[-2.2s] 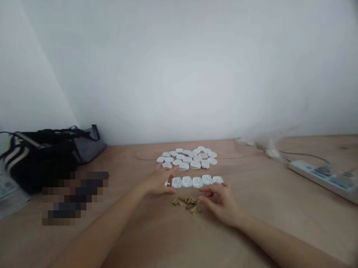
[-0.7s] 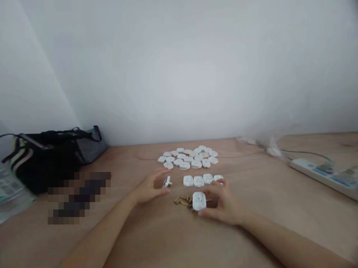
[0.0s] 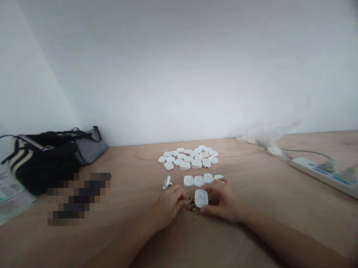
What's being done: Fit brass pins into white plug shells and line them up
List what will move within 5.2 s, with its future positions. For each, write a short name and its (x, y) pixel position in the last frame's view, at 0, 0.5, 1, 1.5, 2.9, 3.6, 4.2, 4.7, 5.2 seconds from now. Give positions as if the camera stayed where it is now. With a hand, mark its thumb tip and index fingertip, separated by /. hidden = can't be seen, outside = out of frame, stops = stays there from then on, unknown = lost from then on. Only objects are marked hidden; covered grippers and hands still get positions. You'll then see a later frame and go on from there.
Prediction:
white plug shell: (201, 198) (200, 201) (199, 203) (201, 199) (199, 207) (198, 203) stops
brass pin: hidden hidden hidden (186, 199) (197, 200) (195, 197) stops
brass pin: hidden hidden hidden hidden hidden (209, 199) (205, 196) (201, 196) (201, 200)
left hand: (186, 200)/(186, 204) (194, 202)/(196, 206) (197, 199)/(194, 195) (185, 199)/(185, 200) (195, 200)/(198, 202) (200, 217)/(199, 196) (197, 213)/(197, 195) stops
right hand: (202, 211)/(200, 194) (200, 215)/(198, 196) (199, 219)/(193, 195) (200, 213)/(199, 194) (200, 226)/(195, 201) (203, 223)/(203, 198) (208, 196)/(207, 196) (205, 195)/(203, 197) (205, 200)/(201, 203)

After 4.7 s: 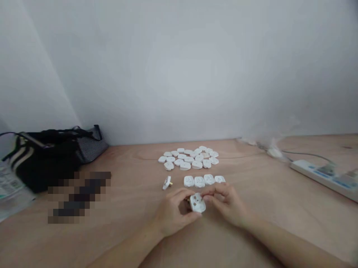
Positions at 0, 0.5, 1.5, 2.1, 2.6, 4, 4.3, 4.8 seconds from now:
white plug shell: (197, 203) (197, 203) (194, 185) (174, 182) stops
white plug shell: (189, 181) (189, 181) (189, 181) (189, 181) (189, 181) (197, 202) stops
brass pin: (195, 203) (194, 203) (192, 186) hidden hidden hidden hidden hidden
left hand: (199, 214)/(199, 198) (199, 214)/(199, 198) (174, 190)/(173, 170) (169, 190)/(170, 174) (184, 201)/(188, 201) (193, 199)/(192, 202) (195, 202)/(194, 205) (196, 203)/(195, 207)
right hand: (205, 196)/(203, 198) (205, 201)/(201, 205) (194, 193)/(193, 182) (174, 191)/(176, 173) (187, 188)/(188, 176) (193, 217)/(192, 195) (193, 218)/(192, 196) (193, 219)/(192, 198)

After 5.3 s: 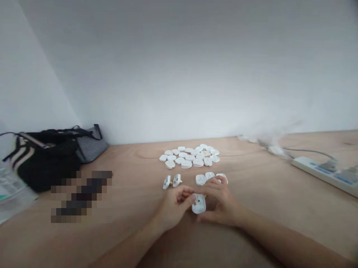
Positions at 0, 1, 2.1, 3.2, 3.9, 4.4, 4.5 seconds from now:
brass pin: hidden (189, 194) (198, 198) (192, 194) (192, 195) (195, 192) (196, 194)
brass pin: hidden hidden hidden (203, 192) (200, 198) stops
left hand: (197, 197)/(195, 194) (187, 194)/(187, 199) (191, 200)/(198, 186) (193, 209)/(197, 192) (195, 211)/(197, 195) (199, 209)/(199, 191) (200, 211)/(201, 193)
right hand: (198, 223)/(193, 194) (206, 212)/(200, 194) (204, 219)/(198, 189) (207, 191)/(207, 193) (206, 201)/(202, 204) (202, 217)/(196, 189) (201, 218)/(196, 193)

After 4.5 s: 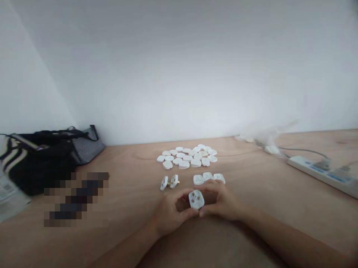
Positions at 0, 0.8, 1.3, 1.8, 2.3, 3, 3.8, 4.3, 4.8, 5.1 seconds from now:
white plug shell: (196, 199) (185, 179) stops
white plug shell: (198, 179) (198, 180) (198, 180) (203, 196) (202, 197) (200, 199) (199, 203) (199, 203) (204, 193) (203, 194)
brass pin: hidden hidden hidden hidden hidden (190, 196) (195, 202) (198, 198) (201, 193) (200, 195)
left hand: (198, 211)/(198, 193) (195, 215)/(198, 207) (191, 205)/(195, 199) (192, 203)/(195, 203) (191, 203)/(194, 201) (186, 195)/(192, 199) (193, 205)/(200, 205) (193, 205)/(199, 202) (186, 202)/(193, 201) (191, 203)/(195, 208)
right hand: (199, 219)/(194, 194) (185, 186)/(184, 175) (197, 189)/(196, 176) (201, 207)/(202, 191) (200, 209)/(201, 194) (199, 212)/(198, 196) (197, 219)/(195, 199) (197, 219)/(194, 199) (202, 204)/(203, 187) (202, 205)/(201, 190)

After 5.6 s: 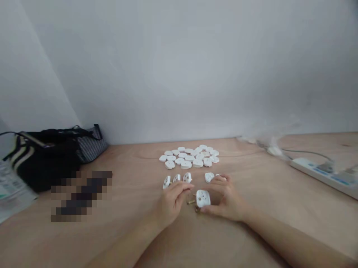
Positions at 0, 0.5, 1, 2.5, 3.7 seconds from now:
white plug shell: (203, 198) (199, 204) (198, 205) (192, 193) (193, 193)
brass pin: (200, 199) (196, 205) hidden (189, 195) (191, 195)
brass pin: (190, 191) (196, 197) hidden (190, 189) (191, 189)
left hand: (188, 190)/(194, 189) (196, 196)/(197, 197) (198, 197)/(197, 193) (194, 204)/(193, 185) (195, 204)/(194, 184)
right hand: (202, 212)/(200, 194) (198, 221)/(195, 198) (197, 219)/(196, 192) (199, 211)/(199, 214) (206, 192)/(205, 192)

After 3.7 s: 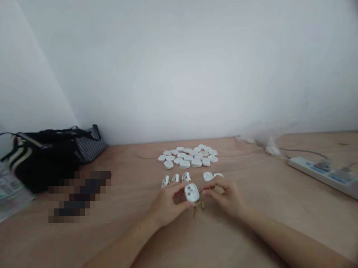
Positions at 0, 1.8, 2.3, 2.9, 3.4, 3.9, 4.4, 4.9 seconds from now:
white plug shell: (192, 193) (193, 196) (194, 197) (195, 198) (195, 197) (198, 200) (197, 198) (196, 175)
brass pin: (189, 194) (191, 197) (191, 198) (193, 199) (193, 198) (195, 201) (194, 198) hidden
brass pin: (189, 188) (190, 191) (191, 192) (193, 193) (193, 192) (195, 195) (194, 192) hidden
brass pin: hidden hidden (207, 192) (200, 194) (198, 194) (199, 196) (199, 197) hidden
left hand: (193, 204)/(192, 184) (195, 207)/(194, 189) (196, 209)/(195, 191) (198, 211)/(198, 194) (199, 210)/(198, 192) (200, 213)/(199, 193) (200, 210)/(198, 190) (187, 204)/(187, 199)

